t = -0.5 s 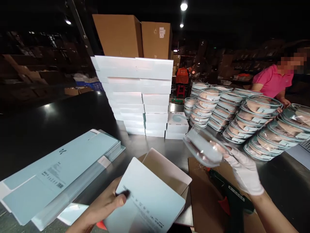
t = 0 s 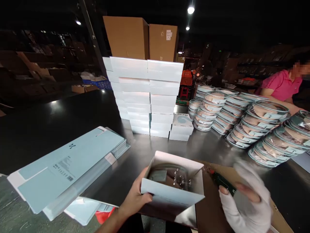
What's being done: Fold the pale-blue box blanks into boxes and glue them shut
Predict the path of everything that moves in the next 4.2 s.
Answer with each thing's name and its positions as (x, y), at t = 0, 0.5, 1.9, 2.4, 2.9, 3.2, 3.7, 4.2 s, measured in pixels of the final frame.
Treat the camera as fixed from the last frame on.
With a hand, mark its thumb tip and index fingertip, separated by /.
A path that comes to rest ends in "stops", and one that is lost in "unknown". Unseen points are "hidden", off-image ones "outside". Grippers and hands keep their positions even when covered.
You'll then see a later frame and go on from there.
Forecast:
pale-blue cardboard box: (173, 188) (166, 187) (177, 178) (172, 180) (168, 180) (164, 181) (164, 182) (203, 136)
green hot glue gun: (224, 183) (224, 183) hidden (233, 194) (224, 186) (232, 198) stops
left hand: (155, 191)/(158, 166) (144, 183)/(151, 175) (172, 187)/(172, 167) (164, 185)/(165, 166) (157, 195)/(162, 173) (154, 193)/(151, 168) (153, 188)/(157, 181) (145, 170)/(146, 159)
right hand: (218, 184)/(219, 185) (188, 192)/(194, 172) unknown

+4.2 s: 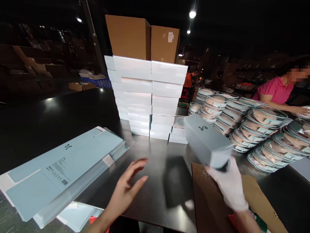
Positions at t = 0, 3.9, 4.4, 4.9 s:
pale-blue cardboard box: (207, 141) (187, 120) stops
pale-blue cardboard box: (64, 166) (164, 213) (159, 213) (163, 225)
green hot glue gun: (254, 221) hidden hidden (233, 197)
left hand: (146, 175)/(146, 163) outside/(163, 203) (147, 232)/(149, 201) outside/(146, 212)

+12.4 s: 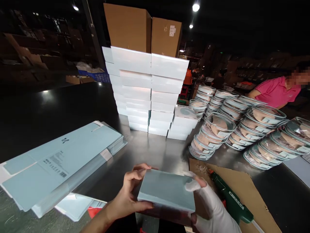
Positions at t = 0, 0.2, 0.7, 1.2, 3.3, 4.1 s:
pale-blue cardboard box: (167, 194) (166, 194) (160, 190) (224, 111) (190, 109) (190, 109)
pale-blue cardboard box: (61, 161) (61, 161) (61, 161) (61, 161) (107, 203) (165, 176)
left hand: (149, 205)/(145, 176) (150, 204)/(151, 186) (144, 191)/(150, 182) (134, 171)/(138, 164) (106, 198)/(119, 187) (148, 180)/(147, 155)
right hand: (184, 208)/(187, 176) (181, 211)/(176, 190) (187, 205)/(195, 183) (211, 123)/(228, 112) unknown

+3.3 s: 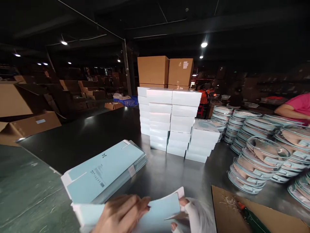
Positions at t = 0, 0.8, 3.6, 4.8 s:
pale-blue cardboard box: (138, 214) (186, 197) outside outside
green hot glue gun: (253, 220) (253, 220) outside outside
left hand: (139, 206)/(148, 200) (170, 198)/(168, 174) outside outside/(185, 218)

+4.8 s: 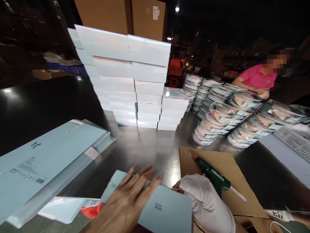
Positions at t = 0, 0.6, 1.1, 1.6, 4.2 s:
pale-blue cardboard box: (153, 206) (136, 179) (161, 183) (156, 182) (157, 174)
clear lidded glass container: (222, 111) (220, 111) (165, 168) (153, 174) hidden
left hand: (145, 219)/(153, 181) (120, 187)/(123, 177) (145, 190)/(144, 157) (133, 202)/(141, 169) (144, 187)/(149, 166)
right hand: (188, 199)/(175, 202) (236, 103)/(231, 107) (185, 151)/(184, 142) (175, 182)/(171, 159) unknown

